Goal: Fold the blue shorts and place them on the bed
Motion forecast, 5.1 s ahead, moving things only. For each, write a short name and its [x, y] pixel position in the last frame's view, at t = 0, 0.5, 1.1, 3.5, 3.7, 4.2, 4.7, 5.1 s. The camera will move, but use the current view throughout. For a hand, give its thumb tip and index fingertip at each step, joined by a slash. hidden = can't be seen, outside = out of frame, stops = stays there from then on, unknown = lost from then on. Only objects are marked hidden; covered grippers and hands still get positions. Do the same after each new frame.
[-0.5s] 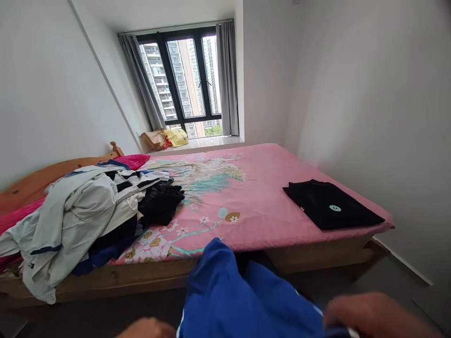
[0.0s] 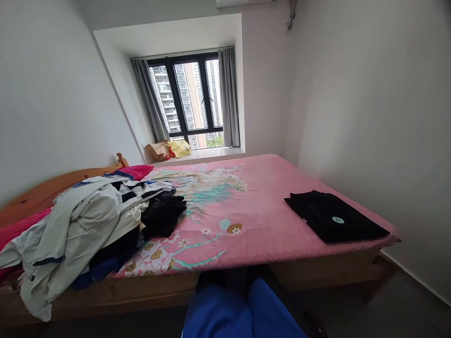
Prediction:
blue shorts with white stripes: hidden [246, 322] [241, 301] [249, 275] [235, 208] [234, 230] stops

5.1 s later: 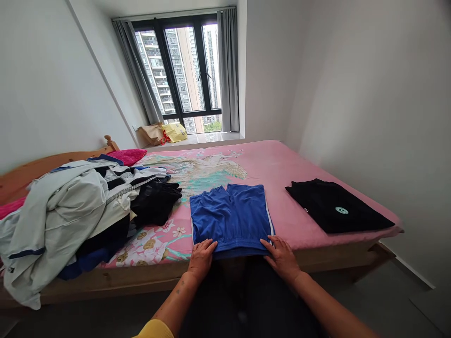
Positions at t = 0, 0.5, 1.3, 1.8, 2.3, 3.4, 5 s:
blue shorts with white stripes: [231, 219] [230, 220] [230, 223] [229, 223] [252, 300] [242, 296] [302, 241]
left hand: [207, 252]/[217, 242] [205, 260]/[216, 249] [202, 261]/[214, 250] [198, 263]/[210, 250] [180, 297]/[182, 303] [239, 293]/[241, 279] [229, 255]/[237, 260]
right hand: [270, 253]/[262, 240] [276, 255]/[264, 242] [273, 252]/[261, 243] [272, 252]/[262, 243] [317, 276]/[307, 282] [254, 309]/[240, 284] [359, 203]/[330, 166]

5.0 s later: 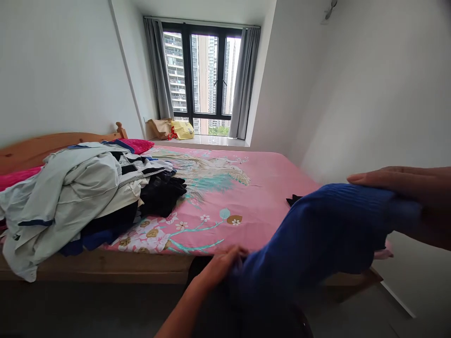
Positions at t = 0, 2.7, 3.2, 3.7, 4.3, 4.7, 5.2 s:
blue shorts with white stripes: [317, 239] [324, 257] [320, 256] [303, 267] [235, 217] [238, 223] [238, 224]
left hand: [240, 249]/[245, 256] [241, 246]/[240, 233] [231, 246]/[235, 237] [222, 236]/[217, 238] [212, 235]/[213, 232] [209, 239]/[215, 233] [199, 222]/[191, 221]

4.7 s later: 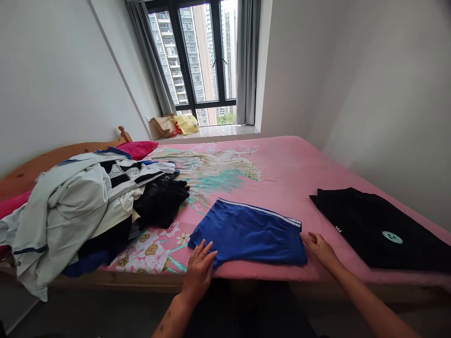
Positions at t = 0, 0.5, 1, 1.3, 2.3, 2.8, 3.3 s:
blue shorts with white stripes: [247, 235] [248, 234] [247, 233] [247, 231] [258, 237] [246, 235] [233, 233]
left hand: [211, 260]/[218, 251] [200, 236]/[192, 233] [213, 237]/[220, 232] [240, 240]/[242, 228] [292, 239]/[282, 216] unknown
right hand: [302, 234]/[307, 233] [295, 230]/[297, 238] [292, 228]/[297, 238] [292, 227]/[290, 234] [317, 232]/[308, 227] unknown

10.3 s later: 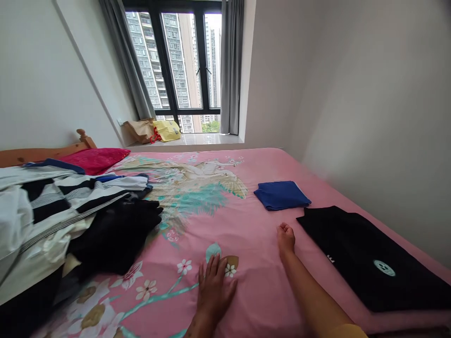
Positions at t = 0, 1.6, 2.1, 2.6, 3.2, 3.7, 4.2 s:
off-white garment: [13, 221] hidden [194, 291] [203, 319] outside outside outside
right hand: [277, 229]/[281, 224] [236, 274]/[235, 266] [243, 270]/[241, 256] [250, 273]/[244, 267] outside outside outside

